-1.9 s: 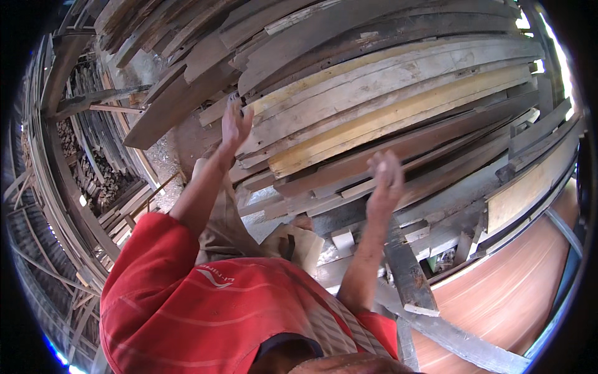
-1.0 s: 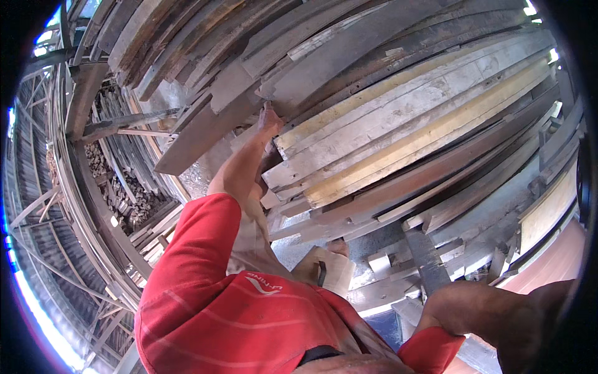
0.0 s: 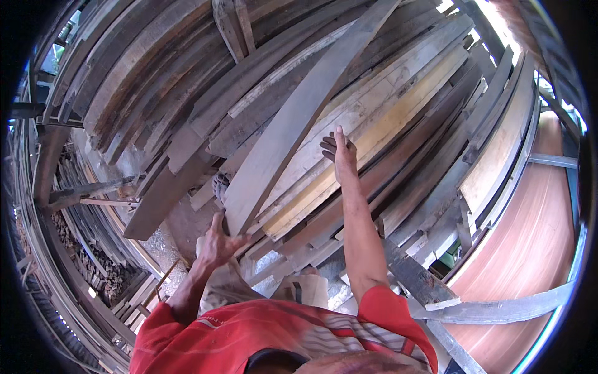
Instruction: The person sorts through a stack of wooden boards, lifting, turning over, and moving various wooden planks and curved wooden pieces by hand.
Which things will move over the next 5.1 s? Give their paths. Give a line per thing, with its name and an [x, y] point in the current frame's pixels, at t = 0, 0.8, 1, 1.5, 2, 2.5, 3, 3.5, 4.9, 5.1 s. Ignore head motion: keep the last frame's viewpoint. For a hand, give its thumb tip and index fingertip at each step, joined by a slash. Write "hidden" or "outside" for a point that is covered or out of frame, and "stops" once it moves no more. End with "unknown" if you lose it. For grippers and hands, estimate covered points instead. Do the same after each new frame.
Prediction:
wide smooth grey plank: [299, 112] [281, 150] [285, 154] [333, 167] [352, 165] stops
narrow grey plank: hidden hidden hidden hidden hidden hidden [204, 106] [294, 142] [375, 184] [381, 172]
left hand: [246, 240]/[223, 214] [195, 337]/[177, 319] [181, 337]/[160, 320] [217, 289]/[188, 265] [284, 262]/[270, 234] [190, 150]/[174, 140] [187, 121]/[167, 113] [272, 239]/[247, 226] [314, 262]/[306, 238] [307, 248]/[296, 227]
right hand: [337, 127]/[330, 132] [283, 135]/[268, 133] [287, 152]/[270, 153] [389, 149]/[372, 139] [366, 205]/[366, 207] [320, 202]/[336, 199] [313, 204]/[334, 200] [336, 167]/[332, 172] [380, 211]/[377, 215] [366, 220]/[364, 223]

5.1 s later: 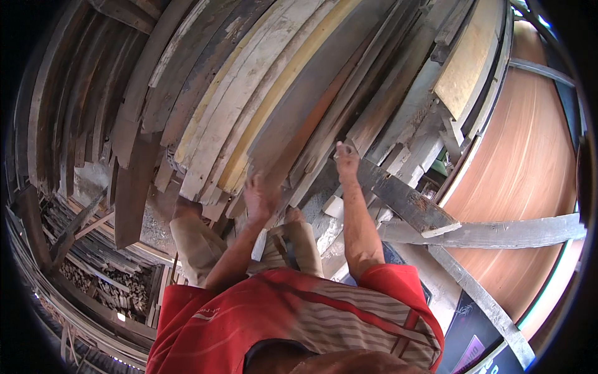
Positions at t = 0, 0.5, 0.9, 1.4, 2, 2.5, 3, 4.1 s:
wide smooth grey plank: [306, 98] [309, 95] [328, 78] [337, 97] [353, 97] [334, 116] [336, 94] [351, 96]
left hand: [282, 192]/[263, 172] [262, 175]/[247, 162] [269, 180]/[262, 173] [287, 201]/[273, 184] [298, 213]/[293, 198] [264, 222]/[271, 227] [251, 205]/[261, 203] [272, 224]/[264, 215]
right hand: [343, 143]/[341, 147] [318, 134]/[329, 135] [291, 113]/[320, 113] [333, 133]/[330, 129] [348, 131]/[352, 131] [320, 152]/[324, 150] [303, 146]/[303, 147] [300, 152]/[321, 148]

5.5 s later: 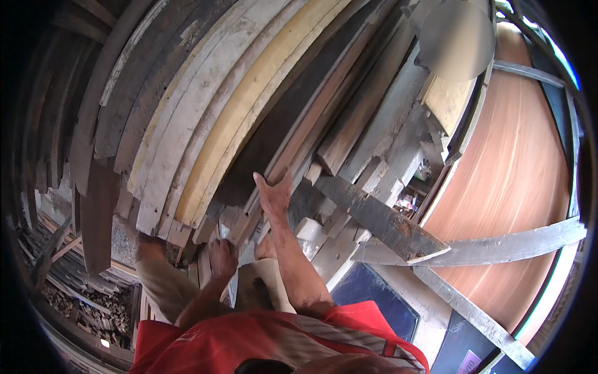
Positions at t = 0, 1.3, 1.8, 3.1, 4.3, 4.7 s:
reddish-brown plank: [313, 117] [270, 150] [274, 160] [327, 109] hidden hidden
pinkish-brown wooden beam: [364, 103] [364, 103] [364, 103] [350, 154] [353, 115] [353, 115]
smooth grey-brown plank: hidden hidden hidden hidden [117, 56] [139, 47]
left hand: [235, 252]/[225, 242] [194, 216]/[182, 224] [209, 228]/[197, 226] [270, 257]/[259, 250] [104, 169]/[104, 173] [101, 131]/[99, 135]
right hand: [259, 175]/[289, 169] [272, 208]/[282, 206] [269, 210]/[273, 213] [285, 241]/[276, 246] [244, 215]/[252, 209] [232, 236]/[238, 231]

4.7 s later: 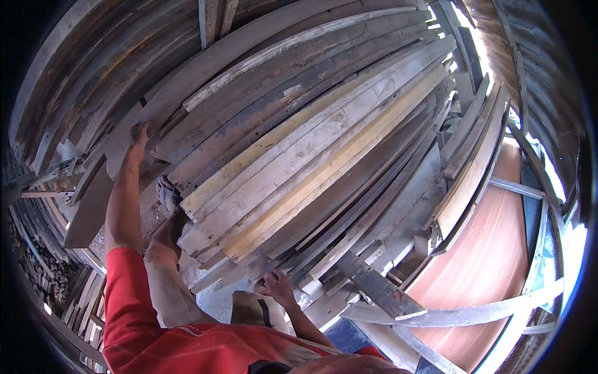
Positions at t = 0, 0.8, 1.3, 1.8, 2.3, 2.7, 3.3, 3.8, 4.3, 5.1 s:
smooth grey-brown plank: [215, 61] [236, 140] [253, 182] [345, 200] [360, 184] stops
thick rough brown plank: [262, 82] [262, 82] [262, 82] [262, 82] [262, 82] [258, 89] [329, 155] [270, 190] [223, 201] [272, 224]
left hand: [145, 123]/[137, 124] [188, 237]/[190, 227] [228, 307]/[204, 295] [270, 289]/[254, 277] [177, 159]/[167, 161] [149, 139]/[141, 146] [233, 264]/[212, 251] [121, 355]/[119, 341] [101, 337]/[92, 325] [94, 335]/[92, 329]
right hand: [266, 275]/[269, 272] [299, 151]/[274, 150] [255, 154]/[245, 157] [351, 192]/[343, 191] [288, 271]/[288, 270] [272, 281]/[275, 280] [338, 171]/[320, 172] [336, 122]/[299, 107] [281, 139]/[260, 133] [299, 192]/[276, 179]

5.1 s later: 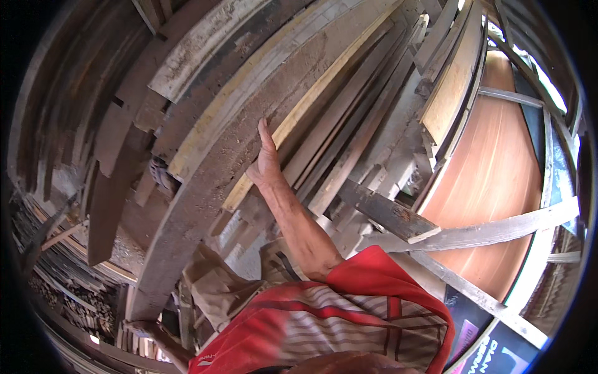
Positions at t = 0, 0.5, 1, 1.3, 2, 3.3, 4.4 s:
thick rough brown plank: [238, 150] [275, 141] [340, 160] [348, 168] [287, 119] stops
worn white-painted plank: [206, 42] [206, 42] [206, 42] [206, 42] [206, 42] [249, 20] [175, 109]
left hand: [123, 320]/[122, 317] [131, 282]/[136, 277] [248, 260]/[242, 256] [287, 248]/[273, 245] [200, 219]/[194, 216] [179, 103]/[175, 101] [106, 303]/[94, 302]
right hand: [268, 122]/[250, 119] [333, 98]/[319, 95] [355, 131]/[348, 135] [350, 147]/[352, 147] [284, 171]/[295, 160] [230, 166]/[249, 131] [206, 104]/[188, 103]

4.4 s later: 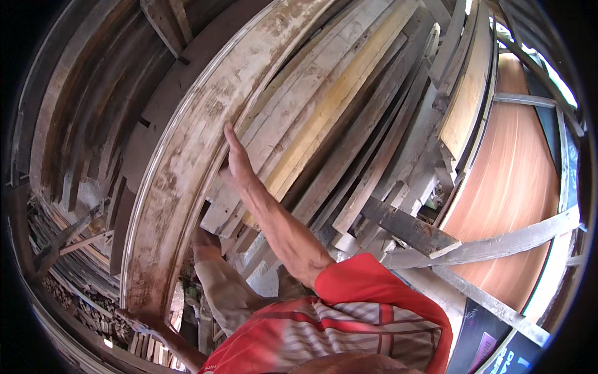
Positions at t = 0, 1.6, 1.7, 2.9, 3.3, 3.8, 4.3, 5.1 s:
notched board with peeling paint: [167, 85] [167, 85] [167, 85] [235, 91] [243, 104] [241, 111] [191, 173] [226, 172]
left hand: [125, 310]/[113, 308] [147, 168]/[150, 171] [142, 166]/[144, 171] [186, 219]/[180, 216] [204, 203]/[205, 204] [177, 227]/[190, 226] [144, 327]/[157, 319] [170, 349]/[148, 338]
right hand: [229, 126]/[211, 124] [295, 220]/[301, 212] [288, 216]/[296, 207] [277, 178]/[273, 176] [280, 138]/[262, 143] [207, 177]/[222, 171] [218, 112]/[194, 117] [220, 174]/[197, 177]

